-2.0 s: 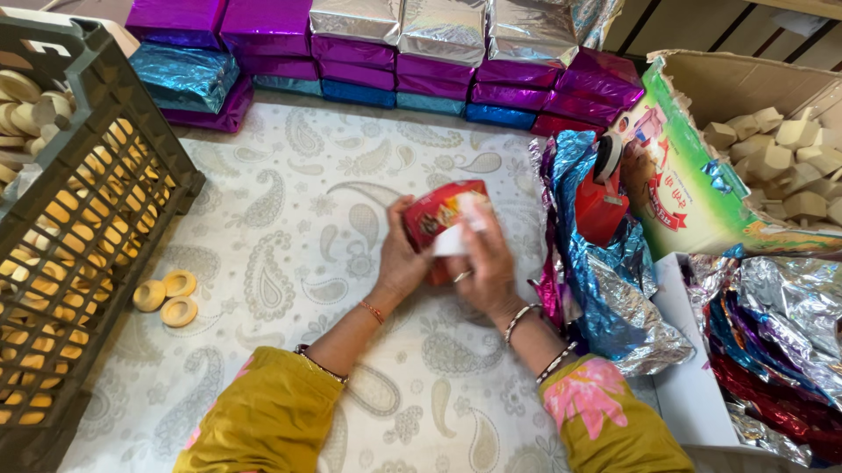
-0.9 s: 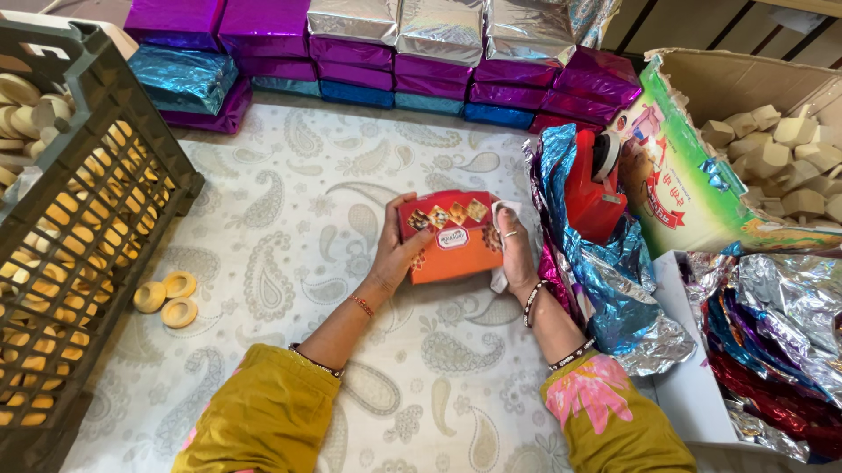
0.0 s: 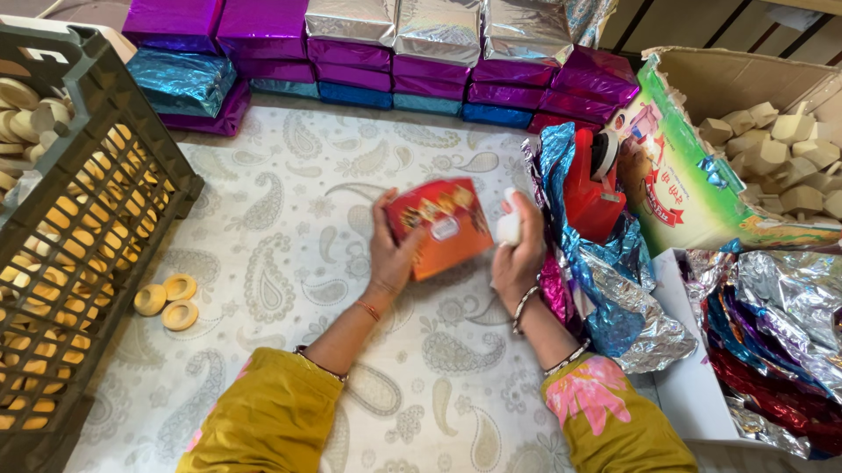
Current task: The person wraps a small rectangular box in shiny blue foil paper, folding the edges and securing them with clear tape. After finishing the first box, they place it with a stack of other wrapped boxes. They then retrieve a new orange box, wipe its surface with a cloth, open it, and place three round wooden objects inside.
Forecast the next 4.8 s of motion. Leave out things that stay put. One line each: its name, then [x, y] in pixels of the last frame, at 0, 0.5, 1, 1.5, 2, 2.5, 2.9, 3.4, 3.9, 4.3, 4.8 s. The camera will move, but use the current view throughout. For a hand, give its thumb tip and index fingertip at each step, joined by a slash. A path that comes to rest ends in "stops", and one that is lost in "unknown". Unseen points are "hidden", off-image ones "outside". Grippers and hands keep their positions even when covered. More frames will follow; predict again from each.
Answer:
orange and red box lid: [439, 227] [450, 241] [433, 216] [422, 200] [429, 207] [432, 209] [434, 201] [455, 199] [431, 188] [430, 204] [491, 173]
white box base: hidden hidden hidden [390, 207] [417, 218] [419, 219] [424, 221] [443, 224] [411, 207] [410, 224] [425, 217]
white wiping cloth: [508, 226] [464, 232] [495, 270] stops
left hand: [424, 228]/[397, 192] [454, 252]/[428, 207] [413, 220]/[386, 188] [389, 213]/[361, 176] [432, 236]/[365, 177] [433, 234]/[373, 177] [451, 253]/[392, 184] [449, 260]/[408, 192] [435, 239]/[362, 178] [406, 216]/[369, 180] [406, 236]/[390, 186]
right hand: [516, 229]/[515, 195] [454, 234]/[459, 193] [510, 232]/[516, 193] [452, 250]/[465, 208] [445, 257]/[465, 219] [454, 250]/[462, 221] [461, 249]/[469, 217] [486, 236]/[484, 214] [461, 237]/[472, 210] [457, 241]/[468, 214] [513, 206]/[510, 203]

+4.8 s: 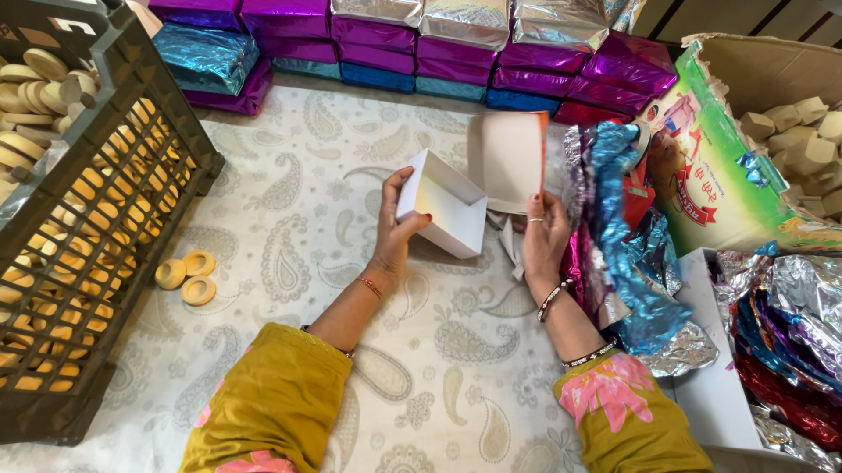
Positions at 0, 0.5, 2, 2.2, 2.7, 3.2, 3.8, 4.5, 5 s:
orange and red box lid: [513, 160] [482, 167] [512, 154] stops
white box base: [443, 204] [439, 175] [453, 224] stops
round wooden disc: [170, 273] [170, 273] [170, 273] [170, 273] [170, 273] [163, 285] [260, 251] [368, 213] [368, 213]
round wooden disc: [199, 263] [199, 263] [199, 263] [199, 263] [199, 263] [223, 262] [379, 206] [482, 218] [480, 219]
round wooden disc: [197, 290] [197, 290] [197, 290] [197, 290] [197, 290] hidden hidden hidden [464, 215]
left hand: [424, 221]/[410, 170] [433, 214]/[422, 189] [405, 200]/[388, 187] [399, 200]/[388, 186] [350, 225]/[321, 200] [232, 293]/[222, 268] [370, 222]/[374, 208] [468, 220]/[475, 218] [456, 220]/[468, 206]
right hand: [535, 196]/[531, 192] [503, 208]/[517, 193] stops

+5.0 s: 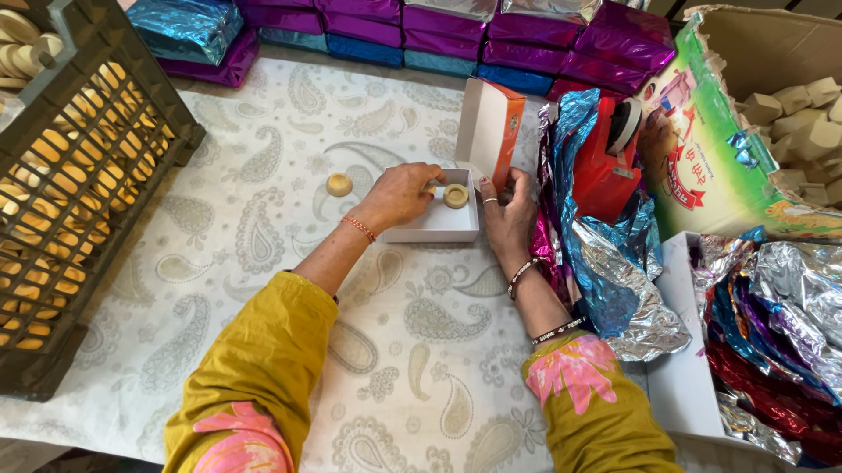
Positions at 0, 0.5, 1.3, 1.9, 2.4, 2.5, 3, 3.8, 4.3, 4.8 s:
round wooden disc: [339, 185] [339, 185] [336, 182] [418, 191] [408, 202] [408, 202] [394, 200] [390, 201] hidden hidden
round wooden disc: [455, 196] [455, 196] [455, 196] [455, 196] [455, 196] [455, 196] [455, 196] [455, 196] [455, 196] [431, 193]
round wooden disc: [429, 188] [433, 188] [421, 198] [421, 198] [421, 198] [421, 198] [421, 198] [421, 198] [406, 199] hidden
left hand: [429, 196]/[442, 181] [427, 192]/[438, 182] [342, 192]/[329, 172] [419, 206]/[411, 184] [399, 184]/[393, 166] [387, 187]/[387, 162] [404, 210]/[401, 190] [395, 215]/[405, 191] [412, 214]/[415, 197] [445, 221]/[432, 205]

